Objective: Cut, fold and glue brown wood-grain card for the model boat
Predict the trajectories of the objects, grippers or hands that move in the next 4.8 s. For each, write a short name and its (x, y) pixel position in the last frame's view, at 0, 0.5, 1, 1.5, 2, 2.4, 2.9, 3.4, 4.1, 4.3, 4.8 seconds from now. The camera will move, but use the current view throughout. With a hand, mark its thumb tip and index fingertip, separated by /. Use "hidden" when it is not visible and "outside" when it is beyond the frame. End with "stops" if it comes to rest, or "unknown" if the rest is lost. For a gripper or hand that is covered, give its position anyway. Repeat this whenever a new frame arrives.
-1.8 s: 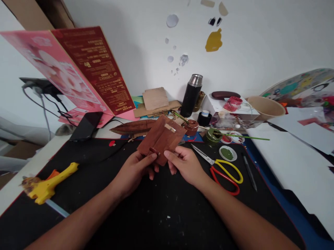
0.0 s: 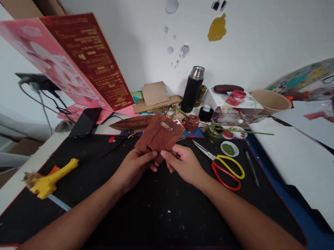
brown wood-grain card with two slots: (159, 138) (160, 136) (167, 131) (164, 135) (160, 137) (160, 138) (161, 137) (162, 136) (161, 139) stops
left hand: (161, 153)/(160, 155) (157, 150)/(155, 151) (130, 129)/(130, 138) (142, 136)/(148, 141) (158, 151)/(154, 151) (157, 149)/(154, 151) (153, 145)/(149, 148) (140, 135)/(148, 140) (154, 146)/(152, 151) (154, 147)/(151, 150) (155, 149)/(153, 148)
right hand: (161, 152)/(166, 160) (161, 150)/(166, 160) (167, 143)/(174, 154) (164, 148)/(171, 158) (161, 150)/(168, 159) (160, 151)/(165, 159) (162, 149)/(167, 158) (162, 149)/(170, 159) (164, 147)/(167, 153) stops

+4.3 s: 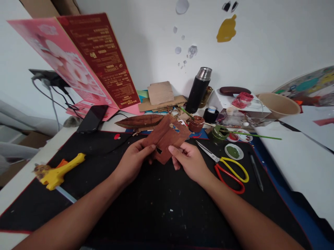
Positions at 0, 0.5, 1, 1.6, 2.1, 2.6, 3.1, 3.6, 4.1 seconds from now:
left hand: (159, 145)/(156, 149) (160, 148)/(157, 147) (161, 148)/(158, 147) (161, 149)/(158, 148) (160, 149)/(157, 146) (164, 154)/(161, 151) (163, 152)/(160, 151) (159, 147)/(156, 144) (149, 134)/(151, 135)

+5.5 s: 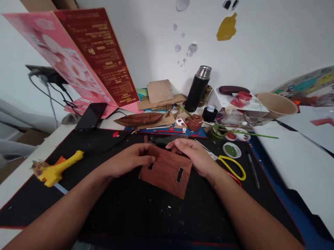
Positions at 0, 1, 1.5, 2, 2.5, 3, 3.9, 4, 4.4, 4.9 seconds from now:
brown wood-grain card with two slots: (166, 171) (160, 168) (160, 169) (161, 170) (160, 167) stops
left hand: (158, 160)/(162, 158) (160, 153)/(161, 151) (161, 153)/(159, 151) (159, 155)/(160, 152) (160, 152)/(156, 151) (152, 137)/(151, 136) (158, 145)/(155, 150) (158, 145)/(155, 149) (155, 140)/(152, 144) (160, 150)/(156, 149)
right hand: (173, 139)/(167, 148) (163, 152)/(164, 158) (162, 154)/(163, 159) (162, 154)/(161, 159) (163, 151)/(162, 157) stops

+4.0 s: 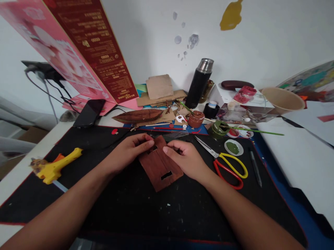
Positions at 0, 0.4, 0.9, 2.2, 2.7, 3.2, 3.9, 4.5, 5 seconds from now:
brown wood-grain card with two slots: (160, 163) (160, 162) (160, 163) (159, 166) (161, 168) (160, 164) (161, 161) (160, 162) (155, 137)
left hand: (157, 142)/(154, 147) (153, 137)/(151, 142) (158, 148)/(156, 146) (159, 150)/(159, 148) (156, 153)/(157, 153) (150, 138)/(147, 140) (156, 148)/(154, 151) (155, 141)/(154, 146) (143, 129)/(140, 131)
right hand: (163, 148)/(162, 154) (165, 147)/(163, 151) (164, 148)/(162, 152) (162, 150)/(160, 155) (162, 150)/(160, 155) (163, 149)/(162, 154) (165, 146)/(162, 150) (164, 147)/(163, 153) (174, 135)/(172, 153)

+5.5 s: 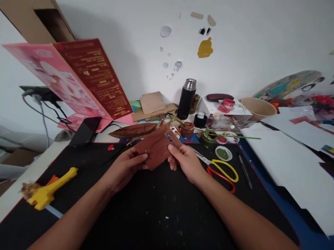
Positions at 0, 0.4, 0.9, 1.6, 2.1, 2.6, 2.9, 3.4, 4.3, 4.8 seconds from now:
brown wood-grain card with two slots: (157, 147) (158, 150) (155, 153) (151, 159) (154, 154) (150, 148) (150, 151) stops
left hand: (151, 156)/(149, 152) (149, 150)/(150, 152) (145, 147)/(145, 152) (142, 145)/(140, 150) (147, 151)/(151, 150) (144, 148)/(145, 146) (145, 149)/(145, 147) (140, 144)/(142, 142) (146, 149)/(147, 149) (144, 147)/(146, 145)
right hand: (168, 145)/(168, 152) (169, 145)/(169, 153) (171, 142)/(173, 154) (170, 146)/(171, 160) (169, 145)/(169, 154) (170, 144)/(170, 158) (167, 148)/(169, 158) (162, 154)/(166, 163) (162, 153)/(166, 162) (160, 156)/(166, 166)

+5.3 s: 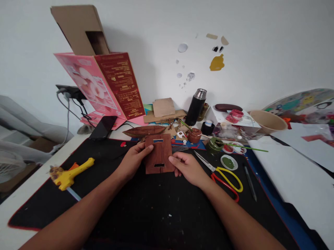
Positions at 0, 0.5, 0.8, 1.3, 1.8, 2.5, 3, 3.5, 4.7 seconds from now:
brown wood-grain card with two slots: (159, 153) (159, 155) (163, 165) (160, 170) (161, 168) (157, 156) (163, 165) (164, 151) (160, 152)
left hand: (156, 146)/(157, 146) (156, 146)/(158, 147) (161, 154)/(160, 156) (155, 146)/(153, 152) (153, 144)/(160, 149) (154, 148)/(149, 147) (160, 156)/(159, 150) (158, 152)/(156, 151) (156, 148)/(156, 147)
right hand: (168, 157)/(172, 166) (169, 156)/(171, 165) (174, 150)/(177, 162) (171, 153)/(173, 164) (174, 150)/(174, 161) (171, 153)/(172, 163) (175, 149)/(176, 162) (177, 148)/(175, 154) (172, 152)/(173, 160)

